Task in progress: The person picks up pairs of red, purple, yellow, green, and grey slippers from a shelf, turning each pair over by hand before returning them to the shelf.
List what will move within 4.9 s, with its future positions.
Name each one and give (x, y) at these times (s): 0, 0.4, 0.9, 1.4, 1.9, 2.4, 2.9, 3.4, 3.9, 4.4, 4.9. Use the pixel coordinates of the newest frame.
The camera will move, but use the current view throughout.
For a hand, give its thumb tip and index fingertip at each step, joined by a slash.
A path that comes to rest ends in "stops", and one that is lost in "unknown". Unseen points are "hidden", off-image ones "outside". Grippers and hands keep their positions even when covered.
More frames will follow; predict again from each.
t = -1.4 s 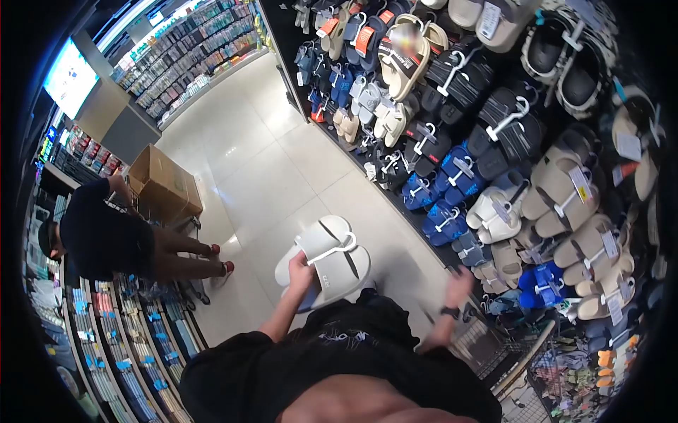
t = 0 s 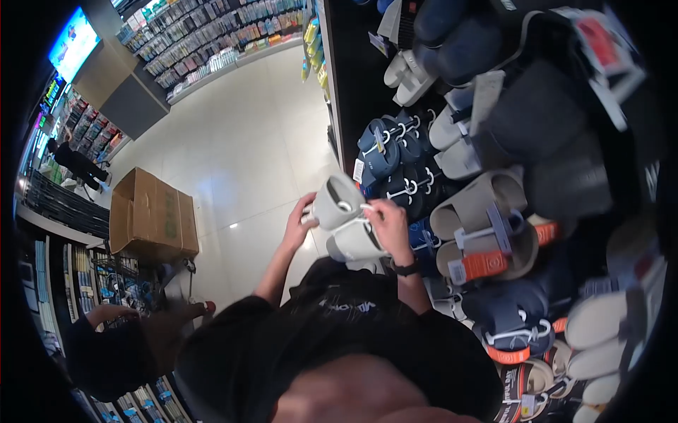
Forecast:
pair of light grey slippers: (347, 220) (363, 134) (379, 92) (387, 80) (387, 73) (390, 78) (390, 78) (390, 78) (390, 78) hidden hidden
left hand: (318, 221)/(313, 196) (352, 114)/(354, 106) (369, 63)/(380, 68) (374, 50)/(384, 56) (367, 70)/(376, 76) (277, 178)/(275, 179) (345, 175)/(343, 175) (326, 250)/(325, 245) (374, 326)/(370, 320) (391, 408)/(391, 403) (396, 415)/(394, 410)
right hand: (367, 211)/(371, 210) (387, 120)/(388, 127) (398, 66)/(399, 72) (406, 49)/(411, 51) (393, 29)/(398, 29) (326, 252)/(327, 256) (301, 291)/(302, 294) (250, 326)/(250, 322) (279, 376)/(281, 374) (289, 390)/(289, 386) outside

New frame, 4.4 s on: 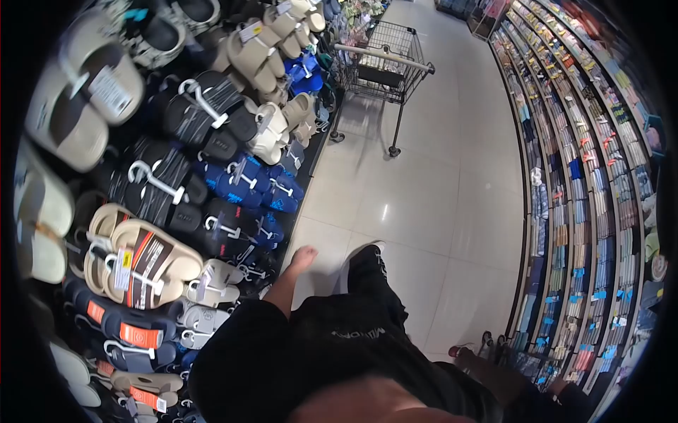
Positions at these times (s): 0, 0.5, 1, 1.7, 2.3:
metal shopping cart: (383, 66) (383, 66) (383, 66) (383, 59) (407, 32)
left hand: (316, 253)/(314, 255) (323, 229)/(321, 238) (369, 71)/(362, 71) (383, 51)/(378, 48) (393, 25)/(387, 21)
right hand: (399, 326)/(397, 328) (435, 221)/(432, 223) (457, 203)/(457, 204) (474, 142)/(472, 145) (474, 90)/(472, 93)

